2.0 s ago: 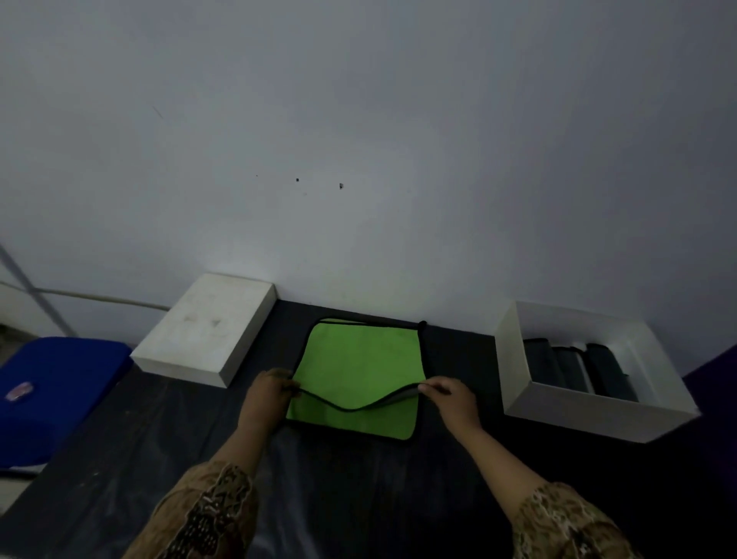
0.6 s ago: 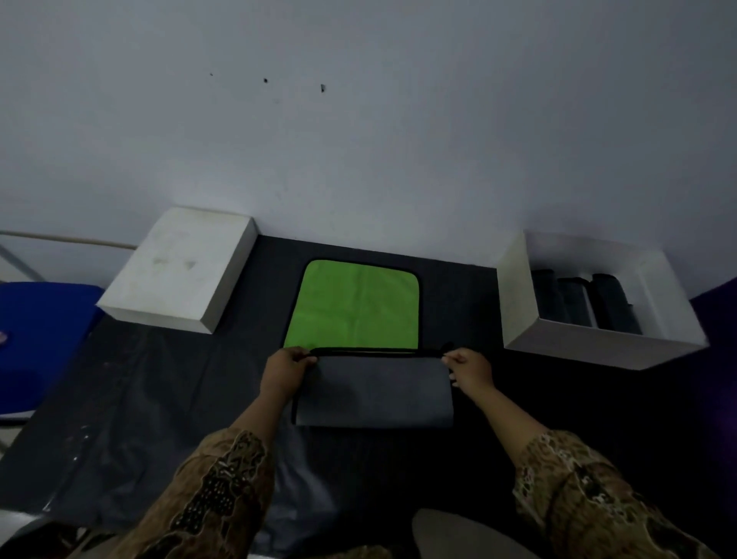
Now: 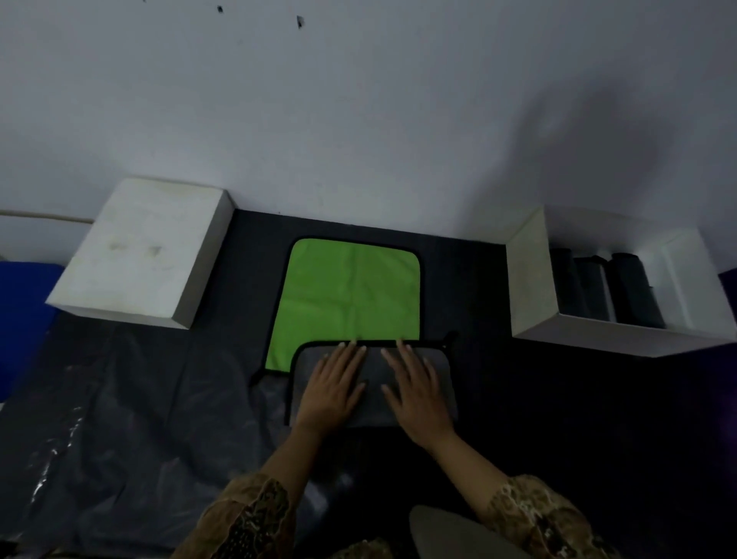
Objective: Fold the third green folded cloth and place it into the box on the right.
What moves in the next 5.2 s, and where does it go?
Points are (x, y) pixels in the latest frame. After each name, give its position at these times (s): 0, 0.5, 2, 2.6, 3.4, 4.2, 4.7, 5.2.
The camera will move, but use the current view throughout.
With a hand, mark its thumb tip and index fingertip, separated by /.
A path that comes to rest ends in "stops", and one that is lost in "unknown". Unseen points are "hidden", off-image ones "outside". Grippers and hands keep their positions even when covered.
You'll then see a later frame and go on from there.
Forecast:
green and gray cloth: (372, 385) (372, 385) (366, 405) (374, 405) (346, 407) (413, 379) (586, 352) (619, 269)
left hand: (364, 383)/(359, 354) (349, 379)/(333, 361) (338, 390)/(329, 388) (368, 372)/(373, 387) (331, 379)/(323, 393) (396, 335)/(402, 353) (595, 297)/(573, 293) (559, 265)/(534, 264)
right hand: (385, 385)/(389, 352) (431, 388)/(458, 370) (382, 439)/(399, 406) (376, 437)/(402, 412) (346, 433)/(363, 410) (408, 389)/(418, 363) (602, 328)/(587, 320) (637, 243)/(622, 247)

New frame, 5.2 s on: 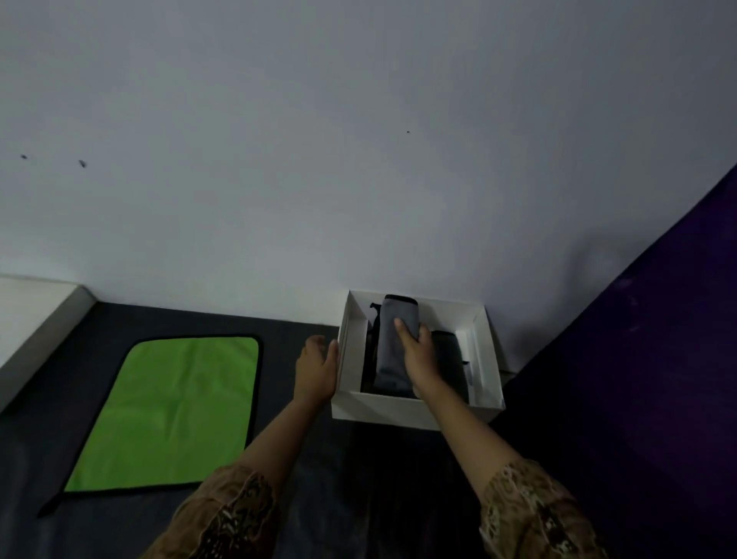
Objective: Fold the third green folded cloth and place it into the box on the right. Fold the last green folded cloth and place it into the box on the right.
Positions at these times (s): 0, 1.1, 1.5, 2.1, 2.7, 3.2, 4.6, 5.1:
green and gray cloth: (395, 343) (363, 346) (358, 353) stops
green and gray cloth: (173, 409) (173, 409) (173, 409) (173, 409) (178, 406) (150, 383) (174, 429) (176, 427)
left hand: (334, 341)/(325, 342) (335, 343)/(336, 343) (311, 348)/(319, 353) (115, 443)/(92, 457) (97, 461)/(90, 476) (89, 434)/(91, 406) (110, 391)/(114, 388) (117, 393)/(111, 378)
right hand: (396, 320)/(400, 324) (347, 366)/(350, 335) (359, 356)/(354, 342) (236, 471)/(245, 451) (217, 451)/(232, 450) (181, 403)/(219, 385) (244, 400)/(248, 403) (234, 403)/(250, 386)

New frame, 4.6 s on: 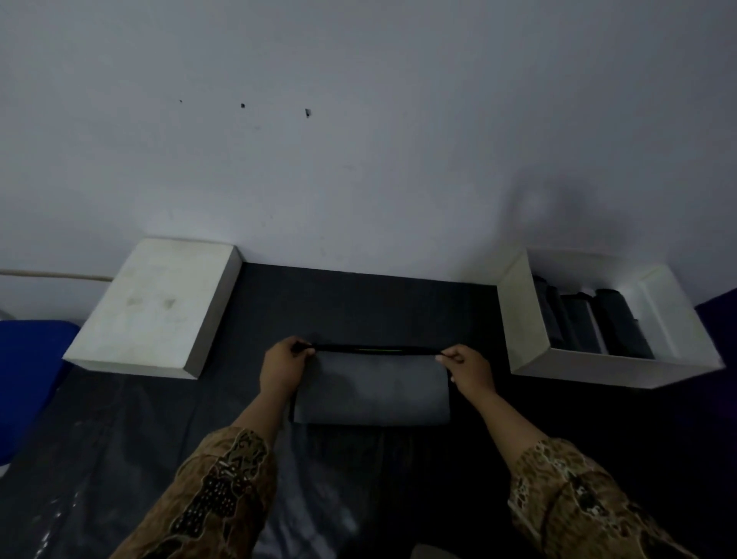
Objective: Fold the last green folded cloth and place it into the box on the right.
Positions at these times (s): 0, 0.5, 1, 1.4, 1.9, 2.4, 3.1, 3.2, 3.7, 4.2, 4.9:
green and gray cloth: (371, 386) (372, 384) (373, 387) (382, 401) (366, 405) (351, 406) (378, 405) (379, 409) (357, 415) (359, 414) (370, 420)
left hand: (310, 351)/(310, 349) (316, 353)/(302, 339) (346, 384)/(325, 359) (358, 411)/(332, 378) (380, 369)/(390, 380) (323, 397)/(319, 395) (366, 378)/(373, 402) (365, 368)/(374, 398) (344, 392)/(337, 411) (340, 390)/(329, 401) (357, 391)/(351, 417)
right hand: (437, 359)/(441, 362) (423, 362)/(432, 346) (409, 397)/(433, 367) (438, 413)/(455, 399) (372, 421)/(372, 405) (369, 434)/(376, 402) (394, 424)/(411, 407) (393, 426)/(404, 403) (372, 454)/(354, 422) (368, 461)/(367, 417) (375, 448)/(374, 427)

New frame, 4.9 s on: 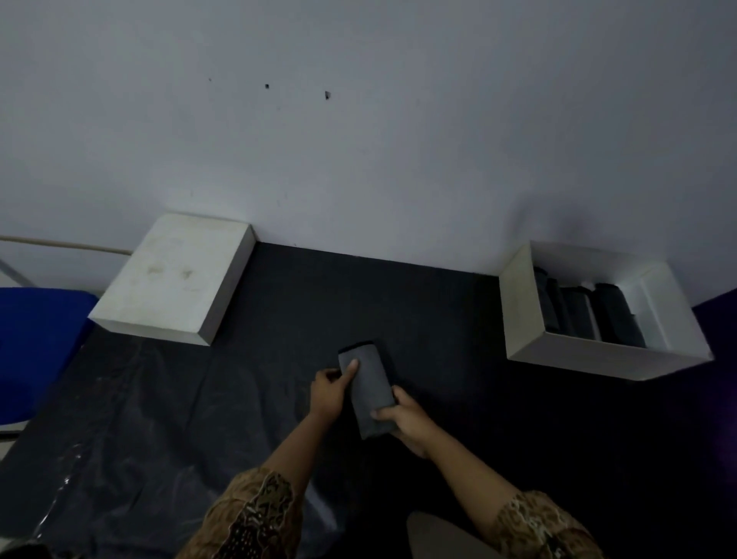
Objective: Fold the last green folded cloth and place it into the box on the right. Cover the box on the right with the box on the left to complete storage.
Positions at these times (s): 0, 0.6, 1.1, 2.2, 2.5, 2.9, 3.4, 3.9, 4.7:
green and gray cloth: (370, 390) (519, 337) (643, 304) (600, 332) (621, 334) (621, 334) hidden hidden hidden
white box lid: (174, 274) (174, 274) (174, 274) (174, 274) (174, 274) (174, 274) (174, 274) (202, 285) (233, 294)
left hand: (359, 362)/(352, 386) (490, 313)/(479, 312) (606, 299)/(590, 310) (570, 322)/(545, 309) (571, 283)/(563, 291) (393, 303)/(400, 314) (173, 308)/(169, 313) (120, 287)/(90, 296) (161, 313)/(177, 332)
right hand: (373, 415)/(373, 398) (548, 327)/(534, 328) (661, 288)/(656, 292) (614, 326)/(620, 327) (602, 303)/(600, 300) (473, 329)/(470, 326) (302, 345)/(301, 344) (216, 324)/(230, 317) (244, 289)/(268, 285)

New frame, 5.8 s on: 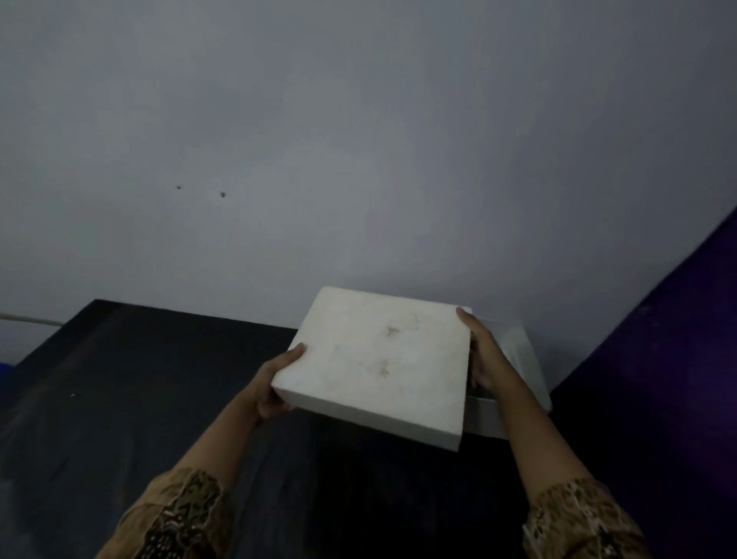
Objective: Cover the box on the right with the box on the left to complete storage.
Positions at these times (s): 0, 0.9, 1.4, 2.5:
white box lid: (380, 360) (482, 335) (483, 346) (478, 360)
left hand: (308, 351)/(321, 361) (428, 327)/(422, 325) (429, 331)/(419, 335) (401, 379)/(385, 352)
right hand: (454, 313)/(437, 323) (548, 329)/(541, 333) (545, 341)/(538, 346) (481, 398)/(490, 376)

